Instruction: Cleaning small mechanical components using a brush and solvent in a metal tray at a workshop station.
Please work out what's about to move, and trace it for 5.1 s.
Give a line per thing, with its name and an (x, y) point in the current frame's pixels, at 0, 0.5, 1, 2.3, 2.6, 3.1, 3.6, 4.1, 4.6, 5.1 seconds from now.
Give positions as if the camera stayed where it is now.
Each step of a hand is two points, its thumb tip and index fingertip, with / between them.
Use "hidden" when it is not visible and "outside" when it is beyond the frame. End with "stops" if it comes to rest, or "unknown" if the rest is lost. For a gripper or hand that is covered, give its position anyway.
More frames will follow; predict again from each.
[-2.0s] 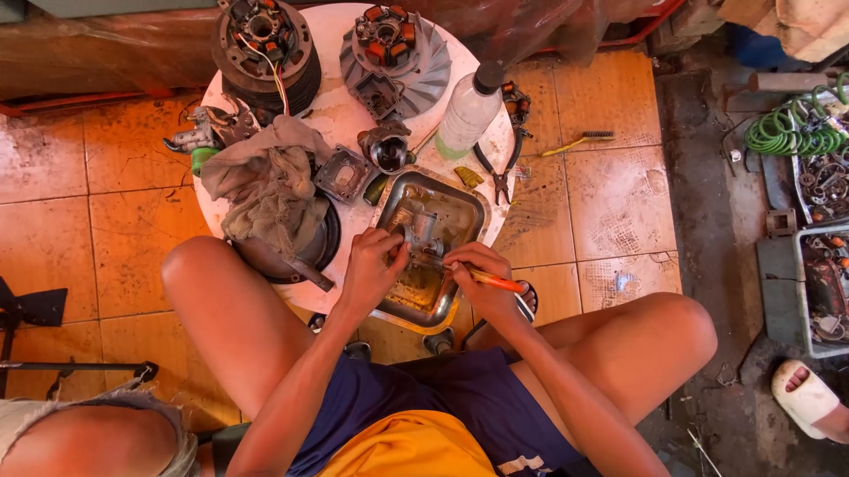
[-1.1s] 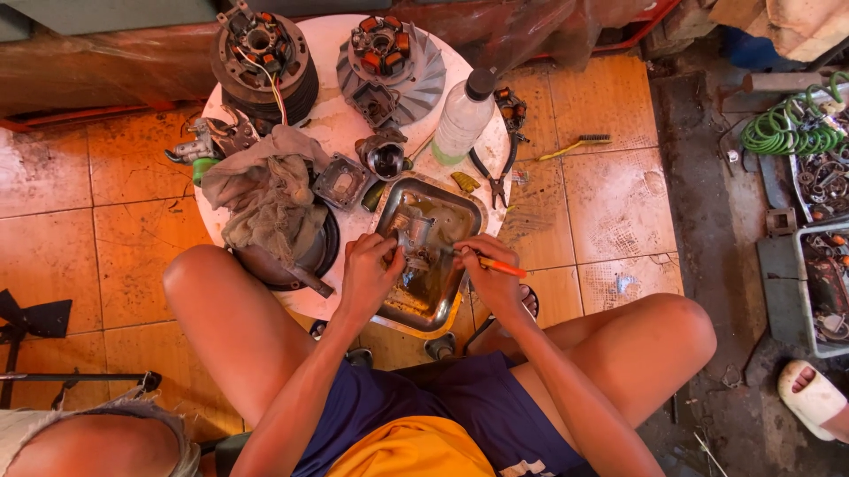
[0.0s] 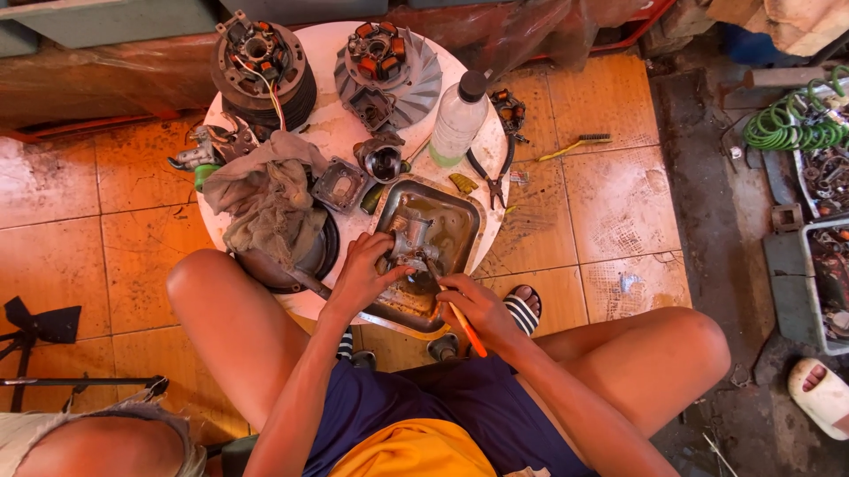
orange-handled paintbrush: (458, 314) (455, 314) (457, 309) (488, 264) (479, 266) (483, 272) (484, 263) (472, 259) (472, 258) (447, 238)
metal carburetor body: (410, 246) (410, 245) (413, 247) (409, 266) (411, 260) (408, 260) (407, 259) (411, 260) (410, 260) (404, 258)
left hand: (411, 271)/(399, 254) (411, 271)/(399, 255) (413, 274)/(397, 260) (402, 255)/(386, 278) (405, 254)/(390, 274) (401, 252)/(386, 273) (401, 253)/(384, 273) (412, 253)/(389, 262) (401, 252)/(388, 271) (422, 272)/(394, 258)
right hand: (443, 302)/(438, 298) (439, 301)/(435, 296) (442, 296)/(437, 293) (470, 251)/(467, 246) (458, 254)/(451, 251) (463, 253)/(453, 263) (462, 247)/(451, 262) (455, 241)/(448, 250) (454, 236)/(440, 249) (417, 226)/(425, 251)

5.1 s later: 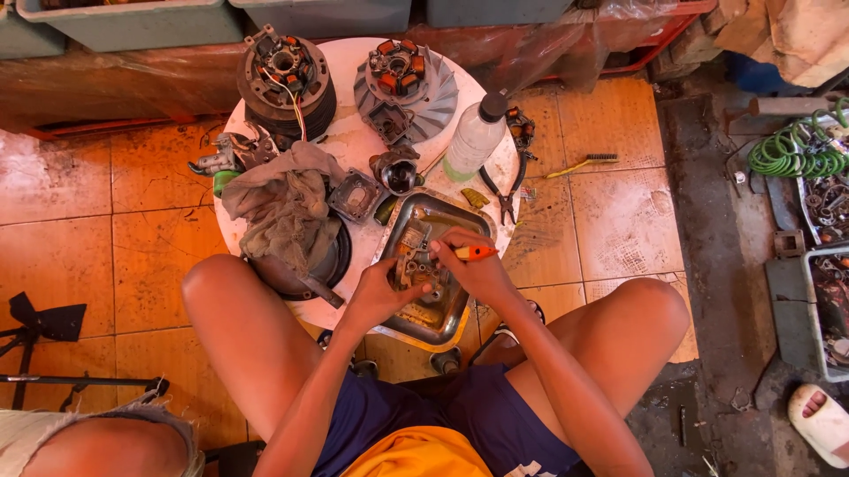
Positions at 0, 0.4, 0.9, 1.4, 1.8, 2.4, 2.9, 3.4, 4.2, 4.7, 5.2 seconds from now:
left hand: (438, 285)/(408, 270) (433, 291)/(409, 274) (433, 292)/(410, 281) (431, 293)/(409, 291) (427, 286)/(403, 289) (436, 292)/(408, 297) (431, 291)/(407, 295) (427, 289)/(408, 295) (431, 280)/(414, 287) stops
right hand: (434, 240)/(441, 265) (429, 239)/(435, 267) (431, 228)/(440, 260) (435, 230)/(440, 254) (434, 231)/(439, 259) (435, 233)/(432, 256) (440, 231)/(433, 252) (436, 230)/(438, 255) (429, 239)/(437, 257) (437, 230)/(451, 256) (450, 240)/(453, 244)

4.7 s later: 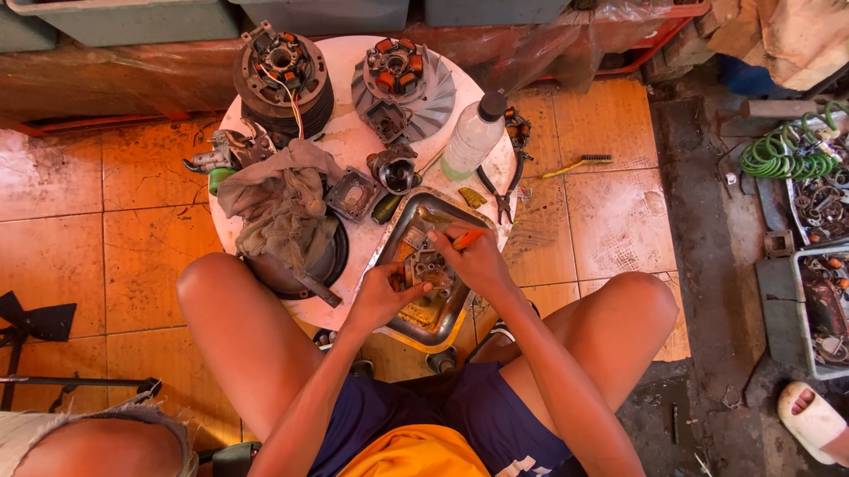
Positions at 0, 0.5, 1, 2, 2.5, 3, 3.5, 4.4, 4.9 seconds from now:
right hand: (436, 228)/(450, 254) (450, 239)/(452, 243) (433, 230)/(448, 253) (449, 222)/(464, 251) (436, 225)/(439, 251) (444, 222)/(443, 250) (435, 230)/(450, 250) stops

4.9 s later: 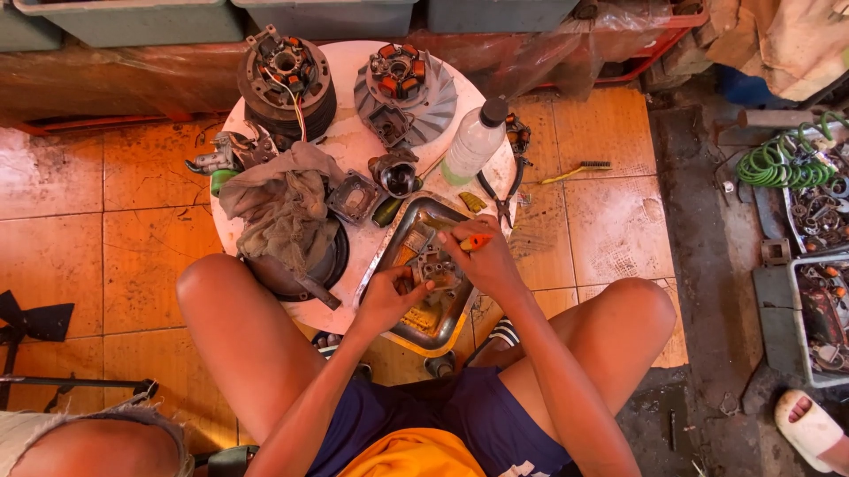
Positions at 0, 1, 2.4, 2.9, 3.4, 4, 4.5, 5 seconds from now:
orange-handled paintbrush: (467, 244) (475, 271) (481, 280) (477, 266) (481, 271) (482, 267) (521, 245) (477, 254)
right hand: (441, 233)/(457, 253) (450, 252)/(457, 271) (453, 260)/(461, 281) (454, 253)/(465, 279) (457, 252)/(466, 277) (452, 254)/(458, 278) (509, 220)/(496, 237) (459, 250)/(467, 251)

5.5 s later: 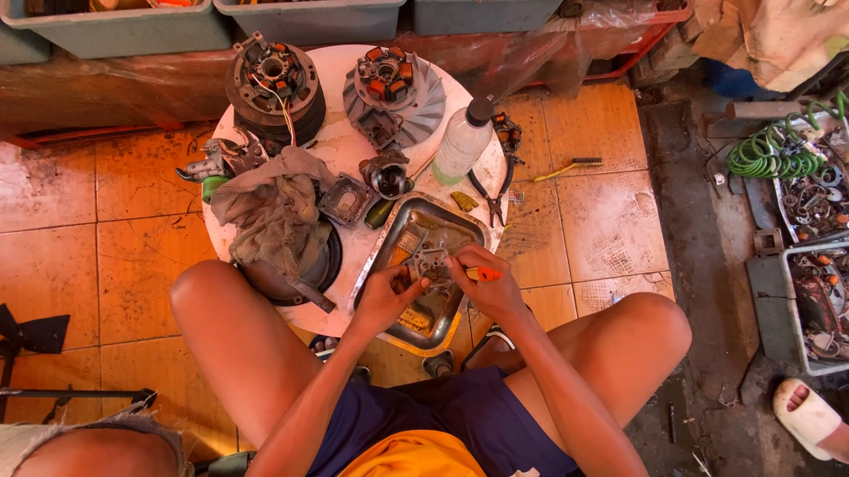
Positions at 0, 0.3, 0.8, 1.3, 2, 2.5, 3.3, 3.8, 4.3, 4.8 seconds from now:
orange-handled paintbrush: (474, 273) (477, 270) (476, 272) (467, 270) (466, 274) (471, 271) (494, 252) (496, 247) (489, 248) (486, 270)
left hand: (426, 279)/(416, 285) (425, 280)/(415, 286) (422, 277)/(414, 286) (423, 281)/(415, 286) (421, 281)/(418, 291) (421, 278)/(418, 286) (415, 279)/(416, 287) (412, 280)/(413, 287) (406, 283)/(407, 287) (401, 271)/(403, 277)
right hand: (449, 255)/(452, 276) (448, 253)/(451, 276) (446, 257)/(448, 276) (445, 259)/(449, 276) (441, 257)/(453, 276) (445, 256)/(457, 277) (476, 233)/(471, 256) (480, 229)/(471, 251) (472, 233)/(466, 254) (463, 248)/(461, 269)

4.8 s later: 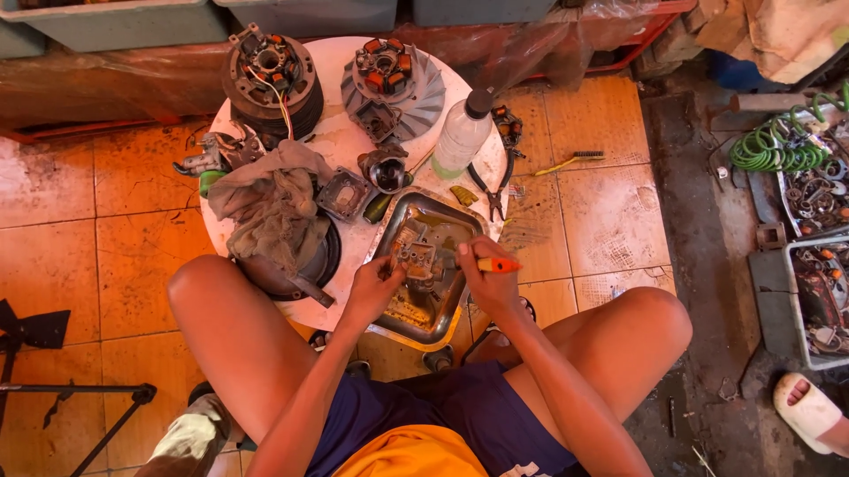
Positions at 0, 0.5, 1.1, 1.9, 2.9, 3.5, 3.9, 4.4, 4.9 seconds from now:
orange-handled paintbrush: (486, 264) (474, 288) (477, 268) (488, 259) (493, 257) (489, 262) stops
right hand: (462, 242)/(460, 263) (444, 262)/(451, 284) (457, 249)/(461, 271) (465, 243)/(454, 255) (471, 244)/(462, 260) (467, 248)/(456, 266) (463, 251)/(451, 266) (463, 250)/(452, 254) (465, 249)/(457, 246)

